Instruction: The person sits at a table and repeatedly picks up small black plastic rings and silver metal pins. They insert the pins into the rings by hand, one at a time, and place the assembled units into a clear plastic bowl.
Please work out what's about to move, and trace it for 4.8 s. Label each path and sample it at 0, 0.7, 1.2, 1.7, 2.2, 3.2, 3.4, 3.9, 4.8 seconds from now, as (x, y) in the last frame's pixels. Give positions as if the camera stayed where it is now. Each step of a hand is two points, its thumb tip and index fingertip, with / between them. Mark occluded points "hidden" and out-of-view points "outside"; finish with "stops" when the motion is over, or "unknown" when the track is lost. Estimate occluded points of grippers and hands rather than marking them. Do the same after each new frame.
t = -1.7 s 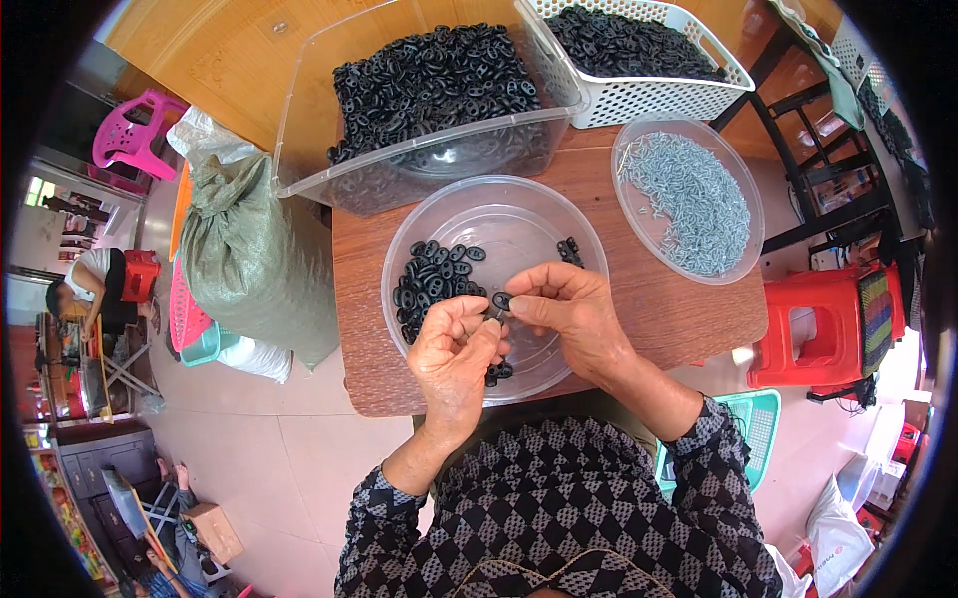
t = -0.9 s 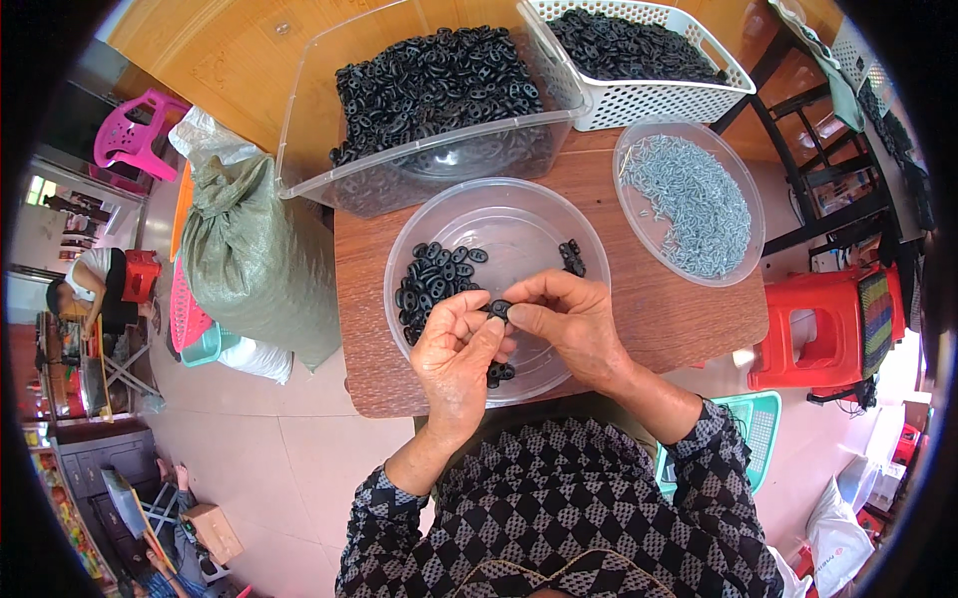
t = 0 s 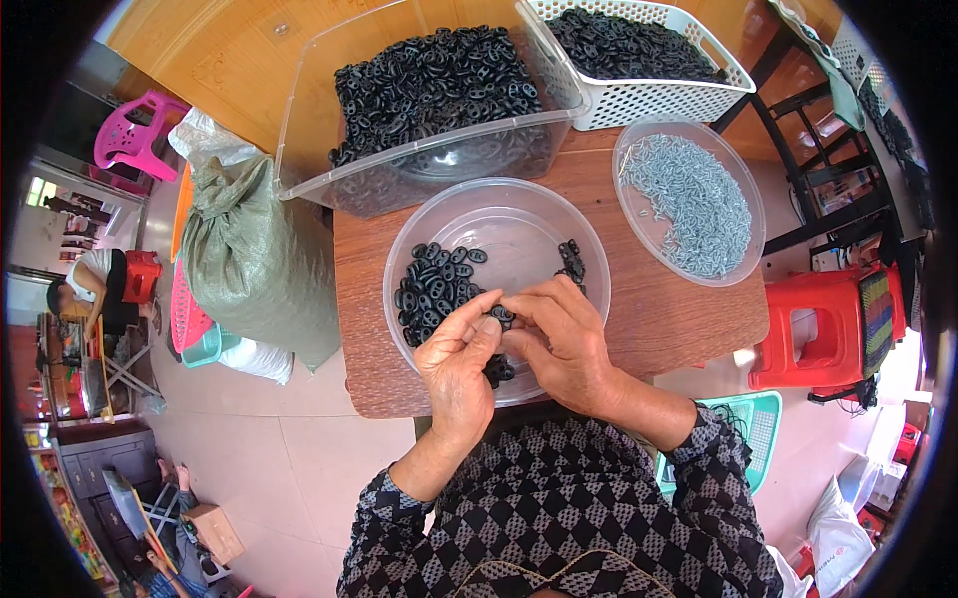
right hand: (516, 338)/(513, 303) (520, 334)/(514, 302) (519, 335)/(518, 306) (523, 333)/(521, 299) (519, 338)/(517, 304) (515, 331)/(513, 324) (512, 329)/(513, 321) (509, 331)/(511, 328) (506, 342)/(510, 312)

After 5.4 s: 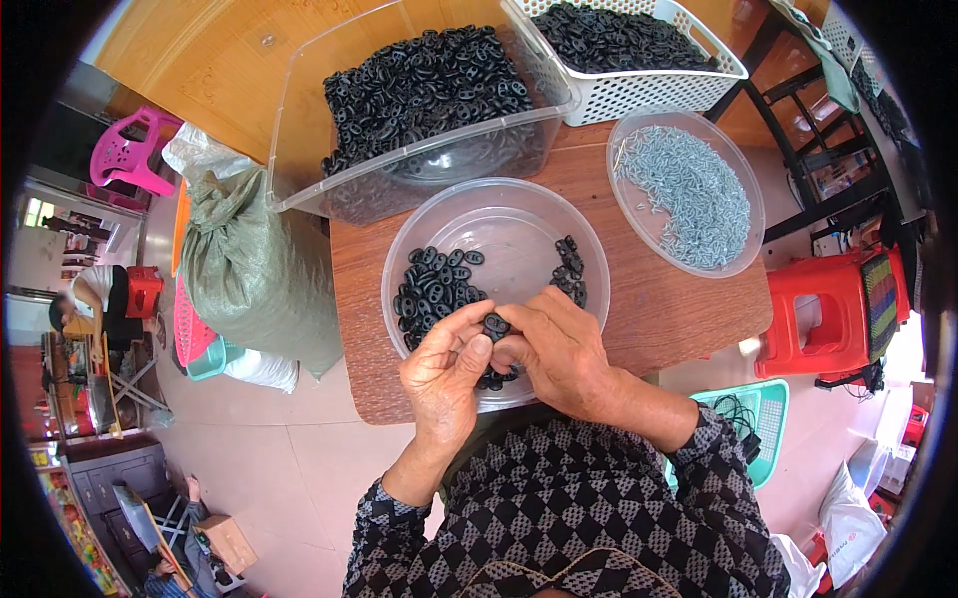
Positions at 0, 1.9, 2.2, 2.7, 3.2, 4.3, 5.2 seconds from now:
black oval plastic ring: (495, 324) (497, 339) (497, 339) (503, 330) (627, 85) hidden hidden
left hand: (490, 339)/(487, 304) (495, 353)/(480, 324) (494, 351)/(480, 324) (490, 343)/(480, 308) (450, 324)/(442, 297) (520, 279)/(526, 259) (508, 296)/(517, 289)
right hand: (513, 346)/(509, 312) (509, 352)/(506, 321) (511, 352)/(511, 322) (513, 342)/(515, 315) (638, 92)/(636, 77) (634, 220)/(635, 210) (679, 211)/(676, 202)

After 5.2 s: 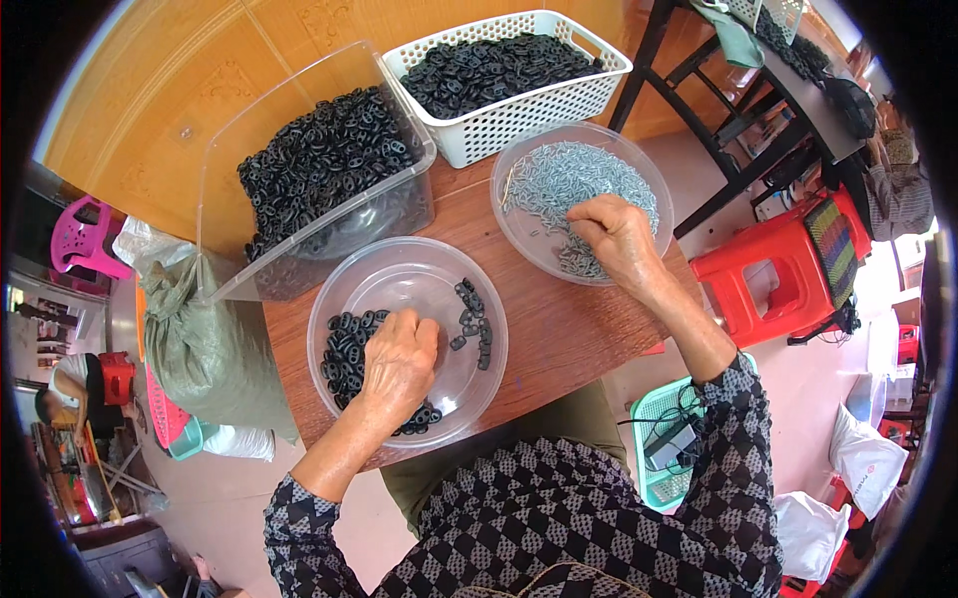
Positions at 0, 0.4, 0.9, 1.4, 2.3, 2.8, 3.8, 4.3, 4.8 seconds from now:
left hand: (423, 344)/(430, 336) (430, 352)/(433, 345) (425, 355)/(426, 347) (429, 350)/(432, 348) (450, 375)/(449, 382) (436, 382)/(441, 382) (426, 365)/(433, 361) (433, 367)/(432, 359) (414, 361)/(419, 357)
right hand: (576, 226)/(572, 218) (548, 233)/(543, 230) (553, 235)/(550, 234) (545, 234)/(549, 234) (473, 387)/(475, 377) (461, 392)/(468, 383) (445, 364)/(449, 362) (434, 359)/(437, 363) (433, 360)/(432, 364)

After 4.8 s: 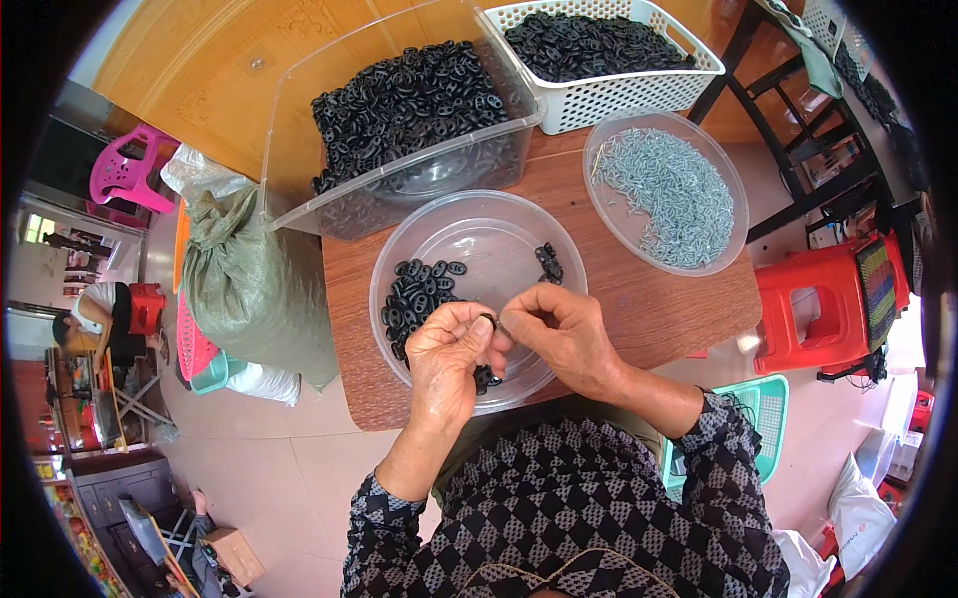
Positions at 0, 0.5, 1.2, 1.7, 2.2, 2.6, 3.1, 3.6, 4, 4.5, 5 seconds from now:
left hand: (487, 318)/(492, 315) (478, 320)/(485, 310) (492, 330)/(489, 308) stops

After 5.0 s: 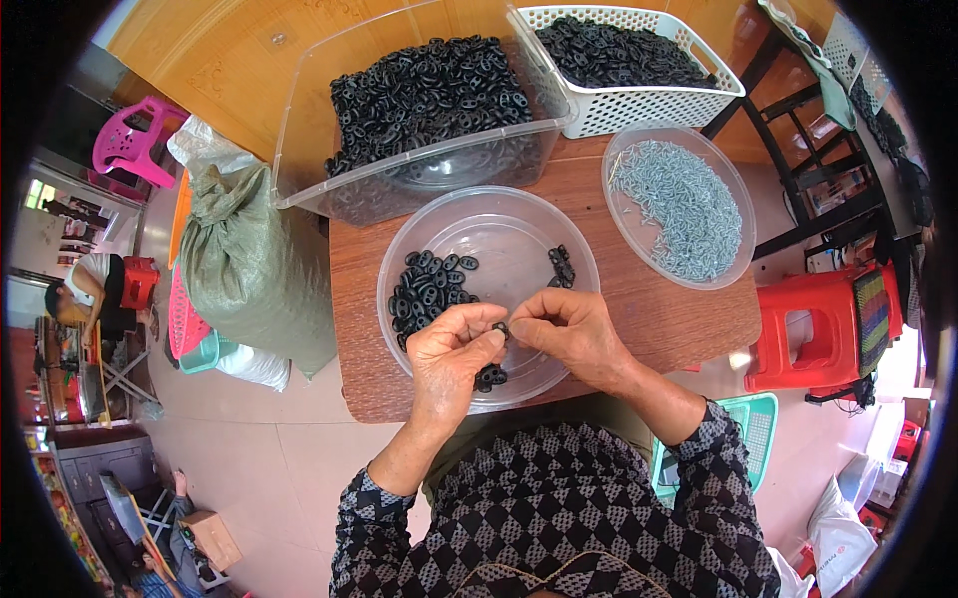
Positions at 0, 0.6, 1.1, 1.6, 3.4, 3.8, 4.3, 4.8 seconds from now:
small black plastic buckle insert: (501, 329) (503, 329) (503, 328) (502, 329) (488, 324) (483, 321) (458, 321) (458, 320)
silver metal pin: (507, 326) (509, 326) (509, 325) (506, 329) (494, 323) (488, 325) (464, 322) (463, 320)
left hand: (499, 332)/(500, 311) (503, 335)/(500, 315) (504, 333)/(500, 315) (506, 336)/(499, 315) (487, 327)/(481, 306) (478, 321)/(476, 306) (454, 319)/(449, 306) (451, 318)/(446, 305)
right hand: (519, 326)/(516, 328) (520, 328)/(514, 328) (522, 326)/(517, 330) (517, 332)/(521, 334) (518, 330)/(520, 324) (496, 333)/(500, 337) (501, 256)/(503, 247) (481, 265)/(488, 254)

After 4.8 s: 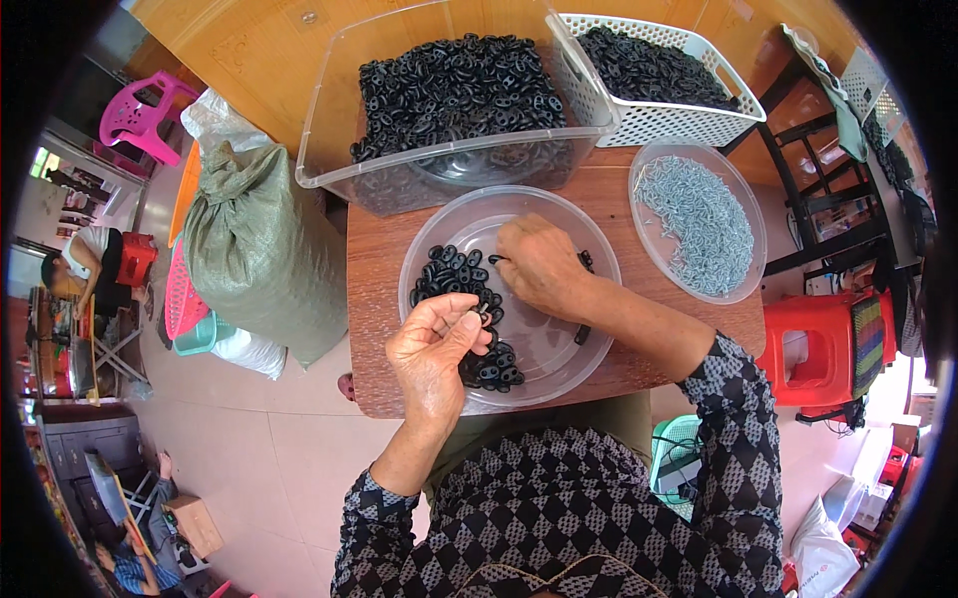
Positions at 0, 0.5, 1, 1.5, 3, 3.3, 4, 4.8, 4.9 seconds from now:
small black plastic buckle insert: (482, 317) (493, 312) (500, 320) (508, 317) (497, 319) (497, 320) hidden hidden hidden
black oval plastic ring: (495, 259) (518, 311) (523, 309) (514, 308) (506, 309) stops
left hand: (475, 315)/(471, 301) (485, 308)/(479, 293) (496, 319)/(492, 303) (503, 325)/(499, 301) (492, 325)/(485, 302) (492, 325)/(485, 303) (494, 327)/(488, 304) (498, 321)/(490, 298) (497, 322)/(489, 296)
right hand: (502, 264)/(511, 254) (532, 320)/(532, 304) (533, 309)/(526, 298) (527, 303)/(519, 298) (519, 312)/(519, 306) (520, 314)/(519, 307) (516, 321)/(509, 306) (517, 337)/(519, 307) (517, 341)/(519, 307)

